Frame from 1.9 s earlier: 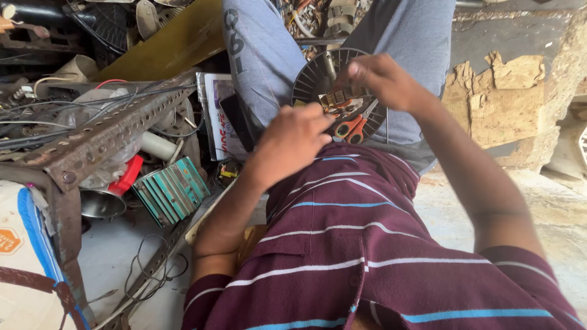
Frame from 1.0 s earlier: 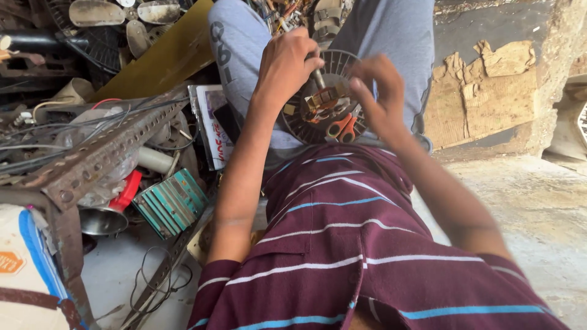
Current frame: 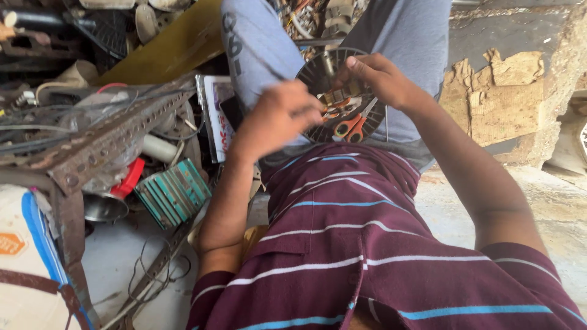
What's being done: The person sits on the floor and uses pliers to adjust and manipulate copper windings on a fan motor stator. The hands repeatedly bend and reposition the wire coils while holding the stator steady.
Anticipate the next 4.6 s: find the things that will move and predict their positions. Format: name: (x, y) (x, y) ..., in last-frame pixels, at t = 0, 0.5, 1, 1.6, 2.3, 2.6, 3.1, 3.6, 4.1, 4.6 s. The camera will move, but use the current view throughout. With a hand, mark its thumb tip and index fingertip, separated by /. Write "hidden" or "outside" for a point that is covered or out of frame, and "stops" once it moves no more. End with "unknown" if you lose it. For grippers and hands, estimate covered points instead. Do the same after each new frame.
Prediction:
left hand: (319, 117)/(316, 106) (331, 136)/(332, 129) (333, 131)/(335, 122) (330, 142)/(324, 146) (339, 70)/(330, 65) (334, 64)/(321, 62) (334, 144)/(332, 145) (332, 53)/(324, 53) (331, 145)/(325, 144) (346, 73)/(336, 71)
right hand: (350, 62)/(339, 85) (342, 110)/(344, 79) (341, 106)/(343, 81) (343, 129)/(334, 114) (346, 118)/(349, 113) (362, 85)/(350, 88) (346, 112)/(344, 101) (352, 110)/(355, 107) (354, 73)/(349, 70) (347, 121)/(350, 117)

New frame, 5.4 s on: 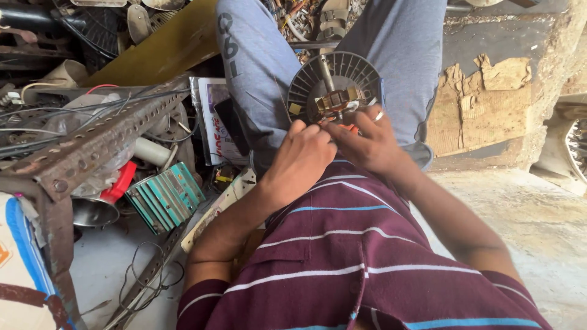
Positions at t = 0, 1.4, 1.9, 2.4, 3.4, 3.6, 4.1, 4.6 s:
left hand: (328, 149)/(326, 152) (347, 87)/(345, 62) (340, 108)/(335, 99) (340, 112)/(337, 78) (355, 102)/(332, 86) (365, 88)/(349, 67) (321, 62)/(303, 52) (322, 136)/(314, 126)
right hand: (341, 140)/(330, 127) (352, 75)/(355, 77) (345, 97)/(351, 93) (356, 108)/(352, 109) (356, 123)/(351, 126) (354, 120)/(349, 123) (359, 101)/(368, 105) (356, 67)/(340, 85)

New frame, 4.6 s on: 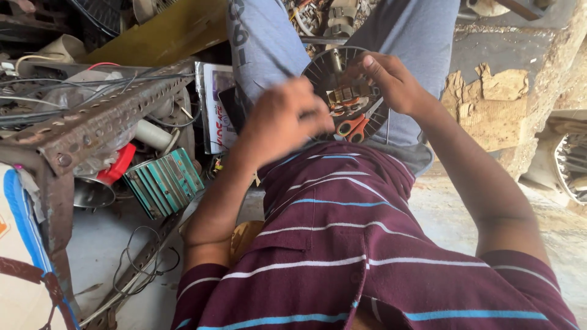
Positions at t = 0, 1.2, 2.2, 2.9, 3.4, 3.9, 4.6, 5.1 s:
left hand: (330, 127)/(321, 117) (327, 160)/(320, 164) (370, 77)/(361, 67) (341, 62)/(327, 57) (344, 141)/(344, 137) (363, 60)/(356, 57) (340, 139)/(341, 140) (369, 58)/(359, 61)
right hand: (368, 60)/(350, 78) (346, 127)/(340, 111) (355, 116)/(358, 113) (374, 99)/(375, 81) (370, 80)/(373, 67) (354, 120)/(356, 117) (361, 76)/(355, 78) (350, 116)/(352, 117)

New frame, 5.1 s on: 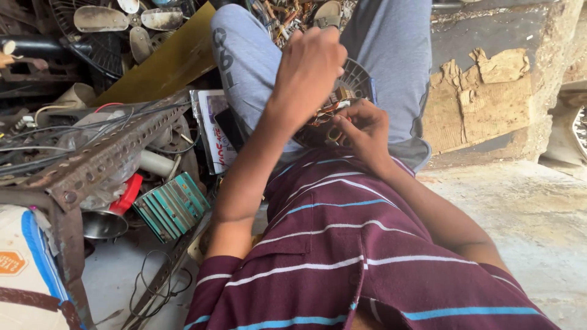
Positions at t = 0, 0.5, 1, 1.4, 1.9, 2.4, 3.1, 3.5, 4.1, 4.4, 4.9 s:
fan motor stator with copper windings: (332, 102) (331, 104) (332, 105) (327, 102) (343, 102) (332, 107) (343, 109) (331, 109) (323, 103) (338, 100) (331, 105)
left hand: (343, 61)/(334, 66) (347, 66)/(336, 65) (308, 62)/(299, 62) (331, 154)/(328, 140) (342, 75)/(338, 78) (297, 80)/(289, 83) (344, 103)/(340, 102) (318, 71)/(312, 69) (326, 146)/(325, 148) (334, 122)/(330, 124) (309, 64)/(303, 64)
right hand: (336, 119)/(338, 120) (338, 120)/(339, 121) (350, 74)/(333, 89) (338, 85)/(338, 81) (343, 126)/(346, 126) (342, 70)/(327, 92) (338, 126)/(340, 123) (356, 97)/(355, 91) (329, 109)/(329, 102) (339, 129)/(342, 121) (357, 96)/(361, 95)

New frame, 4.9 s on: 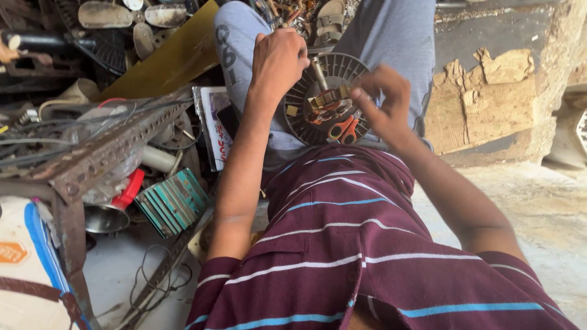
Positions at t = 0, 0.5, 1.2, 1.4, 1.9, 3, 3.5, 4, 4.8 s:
left hand: (308, 60)/(301, 60) (313, 86)/(304, 87) (324, 134)/(316, 131) (324, 148)/(322, 144) (316, 114)/(311, 113) (338, 138)/(330, 138) (328, 127)/(325, 133) (331, 130)/(330, 131) (330, 137)/(323, 137)
right hand: (353, 90)/(357, 90) (344, 77)/(341, 80) (330, 75)/(327, 81) (333, 68)/(330, 64) (344, 84)/(328, 84) (337, 72)/(329, 76) (335, 106)/(326, 92) (334, 111)/(331, 103) (335, 123)/(323, 114)

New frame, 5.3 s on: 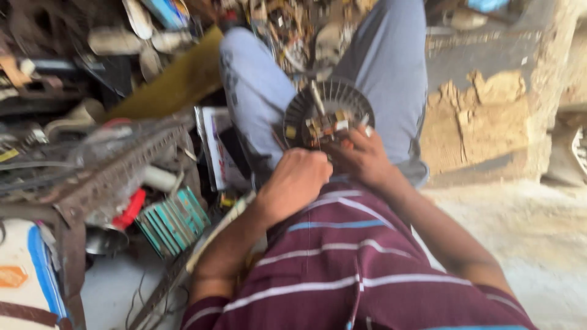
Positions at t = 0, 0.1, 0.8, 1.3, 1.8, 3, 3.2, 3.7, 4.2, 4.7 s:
fan motor stator with copper windings: (327, 126) (330, 121) (328, 125) (330, 121) (337, 115) (337, 124) (330, 121) (331, 115) (340, 127) (335, 128)
left hand: (323, 172)/(320, 177) (323, 171)/(321, 178) (326, 88)/(318, 88) (326, 153)/(320, 142) (334, 133)/(333, 135) (330, 117)/(329, 120) (334, 77)/(327, 74) (330, 164)/(326, 141) (335, 126)/(334, 128) (315, 92)/(305, 94)
right hand: (335, 157)/(325, 140) (329, 152)/(325, 136) (340, 136)/(339, 138) (341, 92)/(330, 109) (342, 138)/(344, 132) (335, 142)/(338, 137) (341, 132)/(344, 131) (340, 92)/(337, 106) (338, 144)/(341, 139) (349, 89)/(337, 106)

